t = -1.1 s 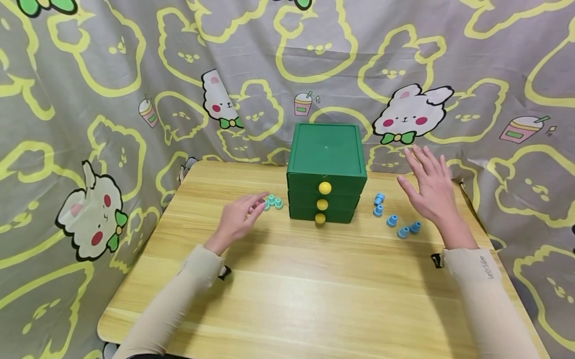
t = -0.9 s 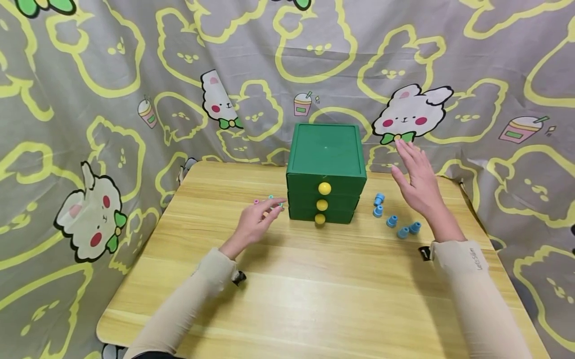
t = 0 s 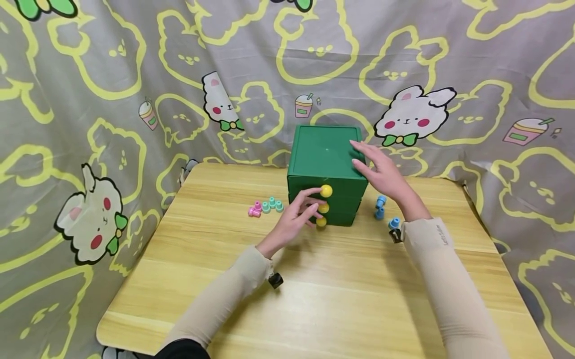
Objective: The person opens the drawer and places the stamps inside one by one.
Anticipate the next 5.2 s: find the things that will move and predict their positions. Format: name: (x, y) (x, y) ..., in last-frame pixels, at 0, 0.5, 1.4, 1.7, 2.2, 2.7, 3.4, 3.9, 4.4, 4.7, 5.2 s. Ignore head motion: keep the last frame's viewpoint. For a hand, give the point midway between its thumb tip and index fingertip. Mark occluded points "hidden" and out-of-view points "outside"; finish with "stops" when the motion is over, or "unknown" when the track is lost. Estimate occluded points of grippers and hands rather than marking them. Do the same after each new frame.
green drawer with yellow knob: (327, 188) (326, 188) (327, 187) (327, 188) (328, 189) (328, 191) (328, 195) (329, 198) (329, 202) stops
left hand: (321, 198) (330, 192) (331, 191) (331, 191) (331, 192) (331, 196) (332, 202) (332, 206) (333, 216) (332, 218) (333, 223)

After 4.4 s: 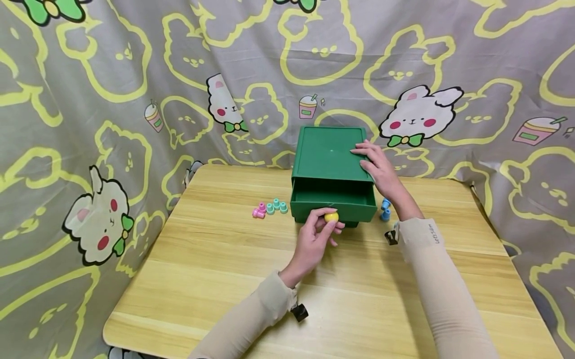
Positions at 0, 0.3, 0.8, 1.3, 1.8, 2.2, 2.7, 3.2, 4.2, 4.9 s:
green drawer with yellow knob: (333, 203) (334, 205) (334, 207) (334, 210) (334, 212) (334, 213) (333, 214) stops
left hand: (337, 217) (337, 220) (338, 225) (338, 231) (337, 235) (337, 237) (337, 239) (336, 242) (336, 245) (336, 248)

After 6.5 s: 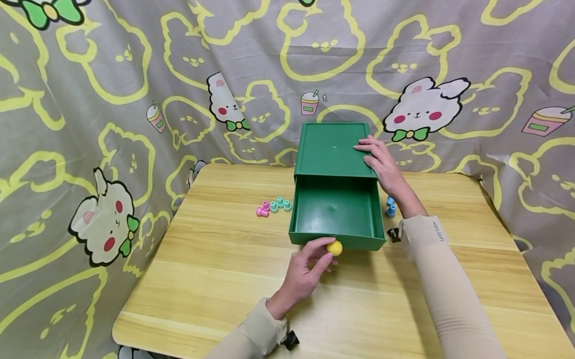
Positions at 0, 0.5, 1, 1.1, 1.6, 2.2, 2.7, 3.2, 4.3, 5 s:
pink stamp: (266, 206) (266, 206) (266, 206) (266, 206) (266, 206) (266, 206) (265, 206) (265, 207) (272, 190) (289, 183)
left hand: (333, 251) (293, 236) (258, 213) (255, 208) (258, 194) (266, 202) (268, 205) (268, 205) (274, 187) (292, 181)

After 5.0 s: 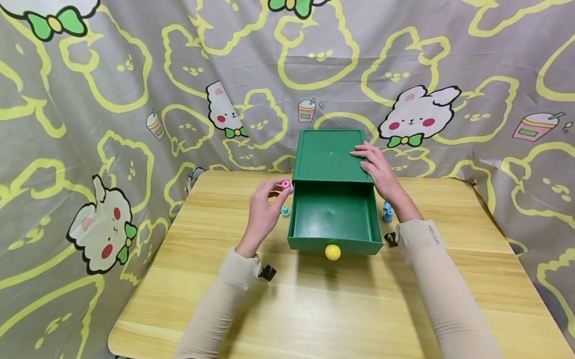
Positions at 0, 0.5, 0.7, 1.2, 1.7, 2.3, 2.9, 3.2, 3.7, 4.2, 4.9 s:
pink stamp: (287, 185) (291, 183) (300, 186) (310, 189) (312, 192) (318, 195) (320, 199) (321, 202) stops
left hand: (290, 186) (293, 181) (303, 183) (314, 187) (316, 190) (322, 194) (323, 199) (324, 202) (325, 205) (325, 204) (300, 179)

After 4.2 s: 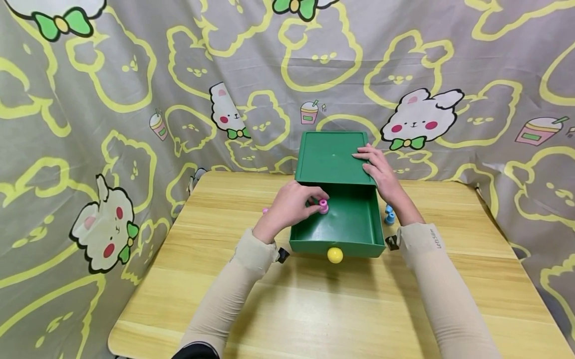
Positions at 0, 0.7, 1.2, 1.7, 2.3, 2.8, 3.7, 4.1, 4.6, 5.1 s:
left hand: (327, 205) (303, 180) (272, 191) (270, 215) (271, 216) (267, 212) (273, 208) (273, 206) (276, 204) (277, 202)

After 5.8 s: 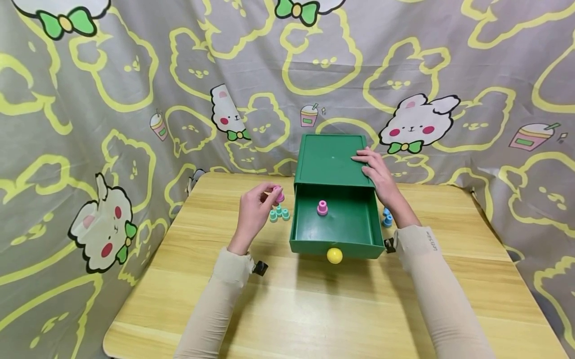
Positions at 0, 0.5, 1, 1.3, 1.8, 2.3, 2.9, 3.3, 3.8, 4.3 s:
pink stamp: (279, 194) (284, 186) (297, 188) (299, 190) (325, 198) (343, 205) (355, 216) (354, 221) (349, 226) (347, 228)
left hand: (282, 189) (287, 182) (299, 183) (303, 185) (330, 195) (349, 204) (359, 215) (359, 222) (356, 227) (355, 229)

